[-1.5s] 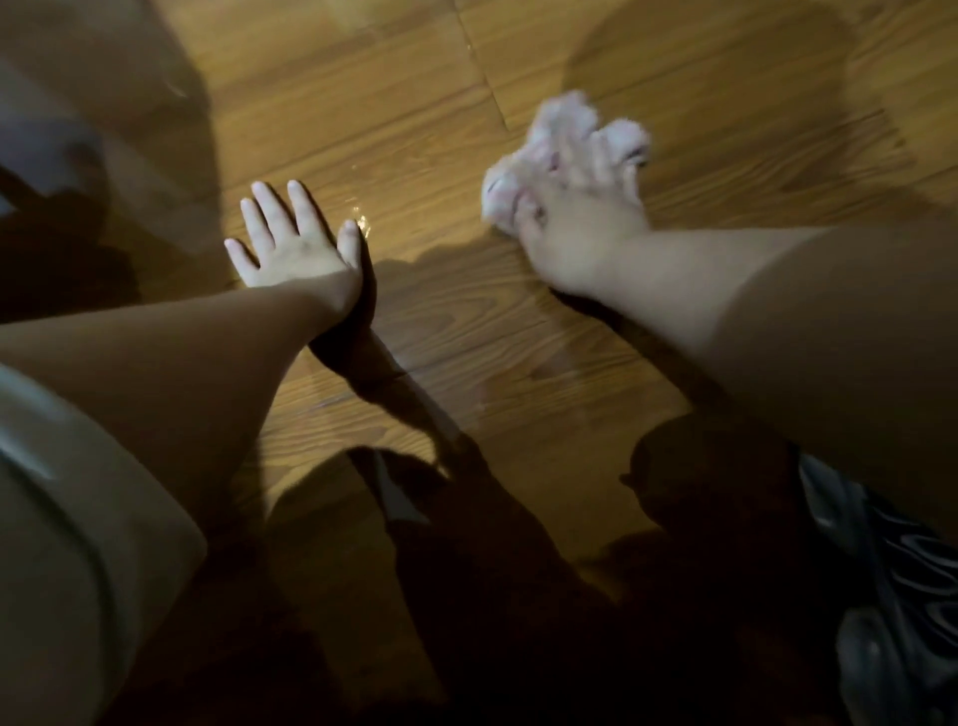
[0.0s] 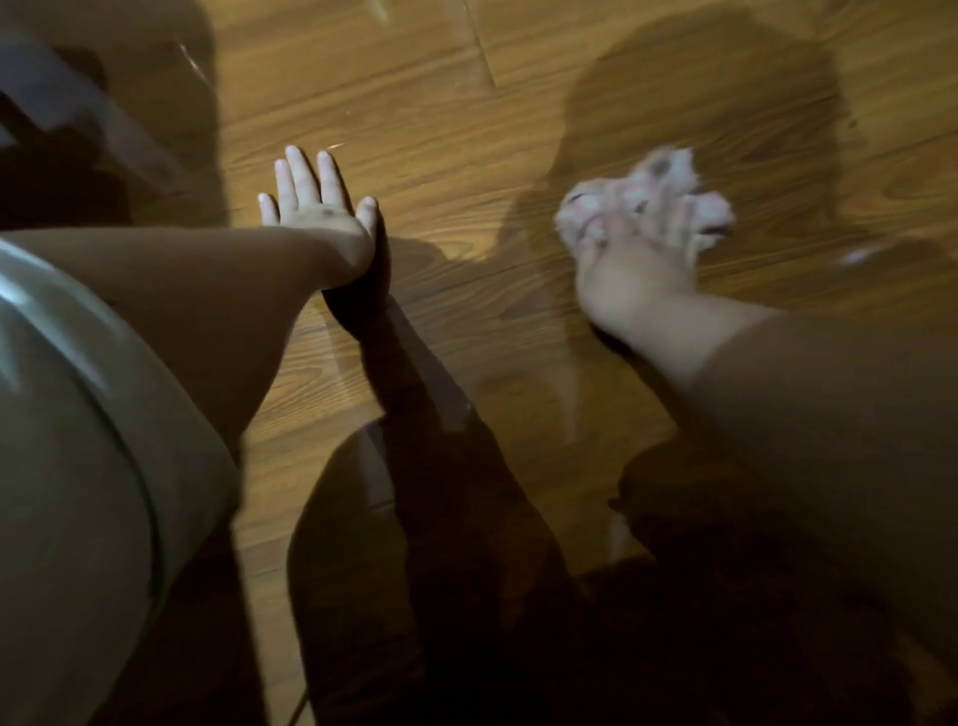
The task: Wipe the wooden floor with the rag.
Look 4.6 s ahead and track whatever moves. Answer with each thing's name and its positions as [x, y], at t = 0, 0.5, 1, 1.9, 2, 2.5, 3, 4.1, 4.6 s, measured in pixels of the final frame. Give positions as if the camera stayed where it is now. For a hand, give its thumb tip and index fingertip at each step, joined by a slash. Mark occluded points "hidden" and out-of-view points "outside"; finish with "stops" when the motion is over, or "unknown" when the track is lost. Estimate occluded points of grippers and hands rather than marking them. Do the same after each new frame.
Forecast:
pink striped rag: [644, 204] [626, 220] [622, 209] [623, 232] [523, 319] [545, 406] [630, 405] [718, 392] [821, 483]
left hand: [365, 193]/[315, 150] [426, 241]/[371, 193] [436, 272]/[387, 220] [441, 312]/[406, 259] [437, 313]/[408, 262] [455, 325]/[420, 274] [477, 327]/[436, 273] [761, 470]/[781, 405] [816, 568]/[858, 517]
right hand: [595, 237]/[616, 183] [583, 262]/[601, 201] [586, 254]/[588, 195] [583, 273]/[593, 221] [518, 371]/[494, 336] [556, 450]/[518, 396] [645, 452]/[598, 405] [894, 346]/[859, 303] [895, 370]/[869, 317]

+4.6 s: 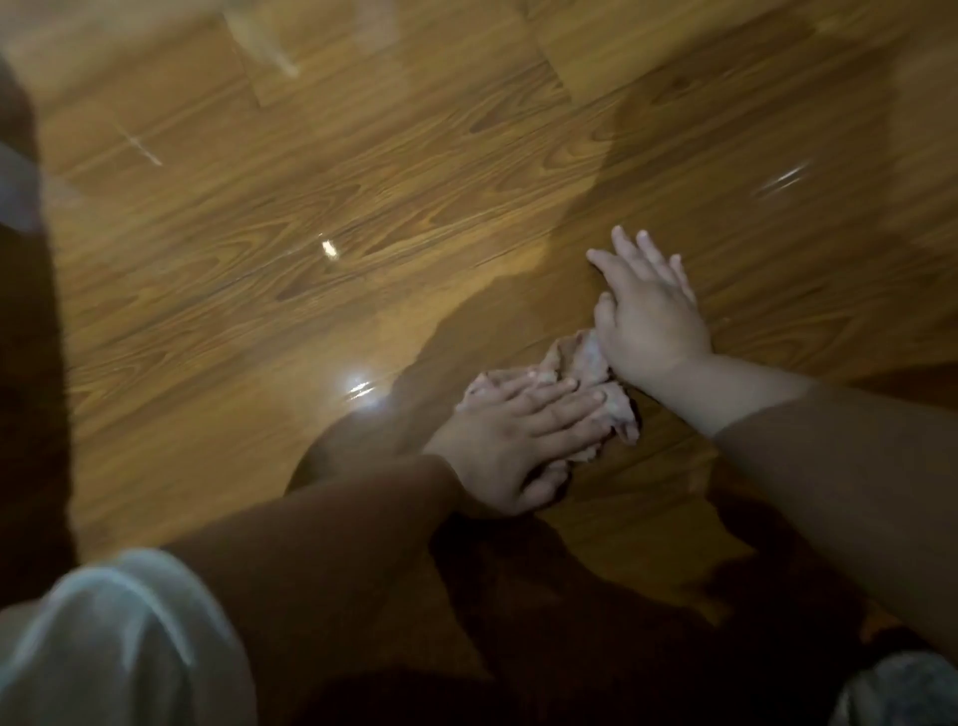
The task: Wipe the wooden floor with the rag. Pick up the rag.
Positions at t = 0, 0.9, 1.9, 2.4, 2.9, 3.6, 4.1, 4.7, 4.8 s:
pink striped rag: [557, 395] [420, 513] hidden hidden hidden hidden hidden hidden hidden
left hand: [552, 469]/[595, 421] [382, 532]/[382, 489] unknown
right hand: [606, 286]/[588, 245] [453, 515]/[441, 498] unknown

